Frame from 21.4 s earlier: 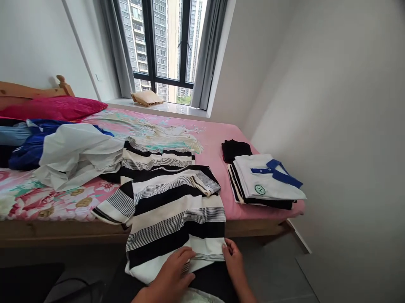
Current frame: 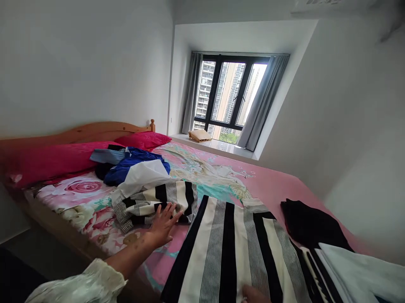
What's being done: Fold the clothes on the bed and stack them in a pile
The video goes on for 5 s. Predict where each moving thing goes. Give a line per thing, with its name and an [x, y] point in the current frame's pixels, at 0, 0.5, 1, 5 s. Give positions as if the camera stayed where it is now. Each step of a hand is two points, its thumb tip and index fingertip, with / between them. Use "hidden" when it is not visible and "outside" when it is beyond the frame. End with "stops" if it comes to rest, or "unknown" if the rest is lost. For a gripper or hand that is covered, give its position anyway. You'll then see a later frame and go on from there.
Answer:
black and cream striped shorts: [155, 204] [152, 189] [149, 174] [149, 174]

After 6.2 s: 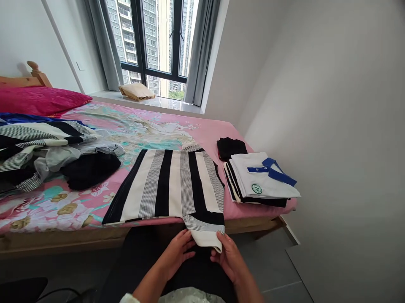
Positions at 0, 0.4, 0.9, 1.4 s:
left hand: [191, 232]/[195, 230] [199, 235]/[188, 218] [199, 230]/[202, 229] [182, 229]/[190, 226]
right hand: [217, 230]/[214, 234] [220, 228]/[220, 222] [220, 227]/[218, 221] [222, 229]/[222, 222]

